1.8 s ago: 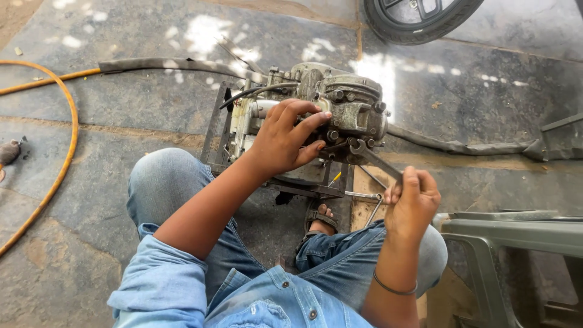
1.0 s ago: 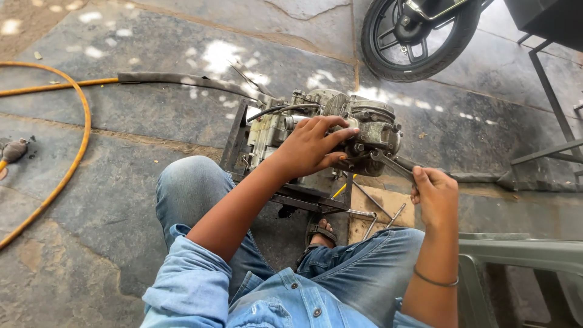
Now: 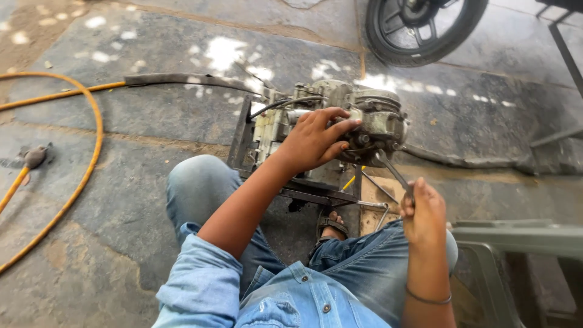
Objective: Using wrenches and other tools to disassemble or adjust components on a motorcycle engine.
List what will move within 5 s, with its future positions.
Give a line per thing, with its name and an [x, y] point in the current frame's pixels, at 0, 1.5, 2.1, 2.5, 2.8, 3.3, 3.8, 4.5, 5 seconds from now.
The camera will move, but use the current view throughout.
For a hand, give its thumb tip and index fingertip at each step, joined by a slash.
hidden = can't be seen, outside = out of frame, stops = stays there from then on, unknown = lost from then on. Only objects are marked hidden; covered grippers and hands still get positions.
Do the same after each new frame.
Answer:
steel open-ended wrench: [397, 176] [396, 170] [344, 141] [335, 227] [374, 215] [385, 177] [340, 156] [356, 222] [403, 195]
right hand: [419, 182]/[410, 186] [394, 172]/[395, 156] [355, 136]/[337, 138] [339, 214]/[323, 215] [375, 215]/[369, 206] [389, 173]/[380, 172] [355, 148]/[340, 149] [357, 226]/[347, 214] [402, 203]/[403, 192]

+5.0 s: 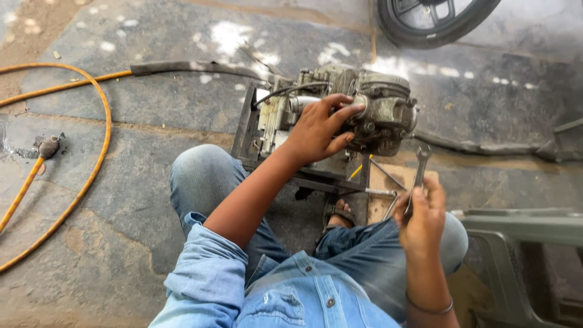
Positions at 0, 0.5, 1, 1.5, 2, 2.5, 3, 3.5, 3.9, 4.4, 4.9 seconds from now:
steel open-ended wrench: [417, 182] [398, 164] [353, 165] [346, 208] [347, 206] [388, 168] [363, 156] [335, 219] [355, 214] [420, 151] [405, 158]
left hand: [349, 138]/[356, 106] [347, 139]/[354, 107] [344, 136]/[350, 107] [351, 141]/[353, 102] [364, 137]/[362, 94] [360, 136]/[357, 95] [357, 129]/[353, 95] [349, 129]/[349, 103] [350, 131]/[350, 103] [346, 137]/[345, 110] [345, 134]/[343, 106]
right hand: [416, 190]/[417, 179] [405, 164]/[403, 168] [361, 158]/[350, 159] [351, 202]/[341, 199] [344, 213]/[339, 197] [392, 167]/[383, 167] [367, 149]/[357, 152] [336, 204]/[325, 202] [354, 219]/[348, 213] [410, 159]/[418, 144] [400, 160]/[402, 146]

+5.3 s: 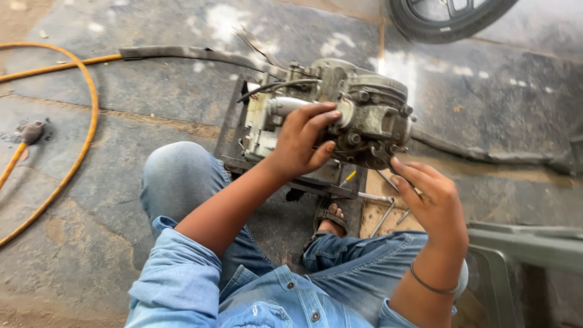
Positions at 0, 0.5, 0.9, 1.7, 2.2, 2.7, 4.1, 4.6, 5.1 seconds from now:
steel open-ended wrench: [399, 173] [393, 164] [375, 182] [339, 154] [369, 158] [425, 161] [405, 163] [403, 153] [402, 155]
left hand: [332, 141]/[332, 111] [366, 163]/[383, 142] [363, 162]/[379, 143] [353, 151]/[366, 121] [347, 157]/[352, 104] stops
right hand: [396, 177]/[395, 158] [396, 178]/[399, 156] [374, 180]/[376, 163] [347, 148]/[328, 148] [383, 160]/[358, 149] [419, 162]/[431, 145] [397, 163]/[407, 148] stops

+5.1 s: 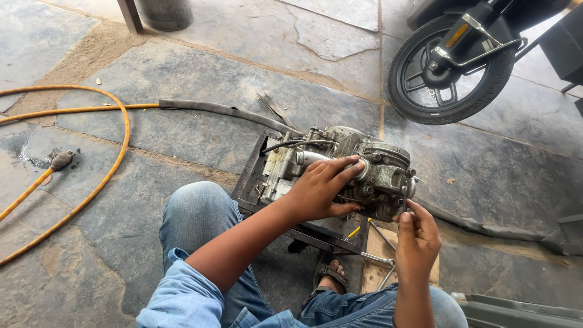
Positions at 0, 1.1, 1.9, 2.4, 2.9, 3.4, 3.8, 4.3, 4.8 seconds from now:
steel open-ended wrench: [404, 210] [402, 210] [402, 209] [401, 209] [402, 210] [403, 211] [403, 211] [402, 221] [351, 224]
left hand: [355, 208]/[360, 163] [355, 207]/[361, 163] [355, 208]/[361, 162] [355, 208]/[361, 163] [354, 207]/[360, 162] [354, 207]/[361, 162] [353, 206]/[359, 160] [347, 203]/[354, 159] [346, 200]/[350, 156]
right hand: [402, 214]/[408, 202] [402, 214]/[409, 202] [399, 214]/[407, 203] [399, 214]/[407, 202] [399, 216]/[407, 202] [398, 218]/[407, 204] [400, 219]/[409, 204] [393, 220]/[402, 207] [360, 216]/[353, 218]

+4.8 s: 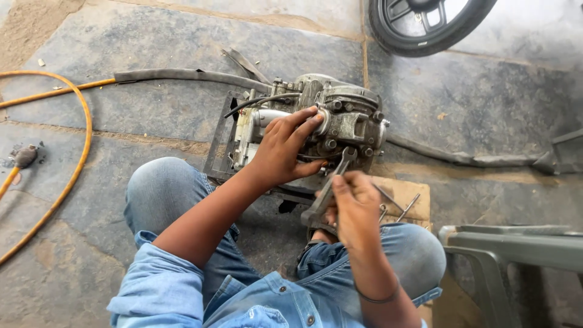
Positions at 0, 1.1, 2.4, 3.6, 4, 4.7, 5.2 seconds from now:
steel open-ended wrench: [330, 187] [261, 244] [377, 175] [322, 166] [319, 219] [388, 185] [408, 156]
right hand: [338, 177]/[332, 180] [266, 263]/[254, 235] [373, 176]/[385, 172] [336, 165]/[327, 161] [323, 223]/[316, 201] [390, 192]/[387, 179] [402, 171]/[408, 158]

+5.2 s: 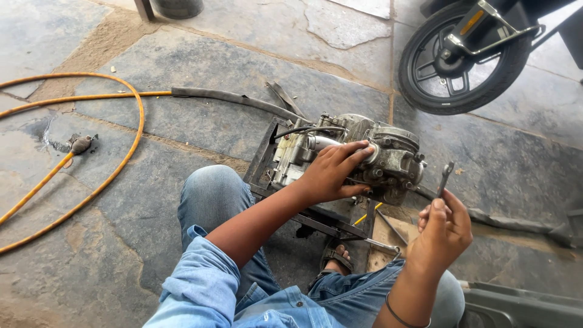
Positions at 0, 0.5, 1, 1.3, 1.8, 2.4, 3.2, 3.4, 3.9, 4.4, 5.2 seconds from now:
steel open-ended wrench: [442, 190] [441, 200] [438, 202] [435, 202] [432, 202] [425, 199] [417, 202] [416, 203] [409, 212] [391, 206] [370, 140]
left hand: [365, 189]/[370, 146] [366, 190]/[370, 149] [367, 190]/[372, 149] [367, 190]/[371, 148] [366, 190]/[371, 149] [367, 191]/[371, 149] [367, 191]/[371, 150] [365, 189]/[370, 148] [367, 187]/[371, 148] [367, 187]/[368, 148] [366, 177]/[368, 149]
right hand: [435, 202]/[441, 191] [436, 213]/[445, 204] [434, 213]/[442, 204] [431, 213]/[439, 204] [428, 213]/[436, 204] [423, 212]/[429, 203] [409, 215]/[422, 198] [408, 213]/[421, 197] [401, 215]/[414, 200] [386, 214]/[400, 196] [385, 145]/[373, 132]

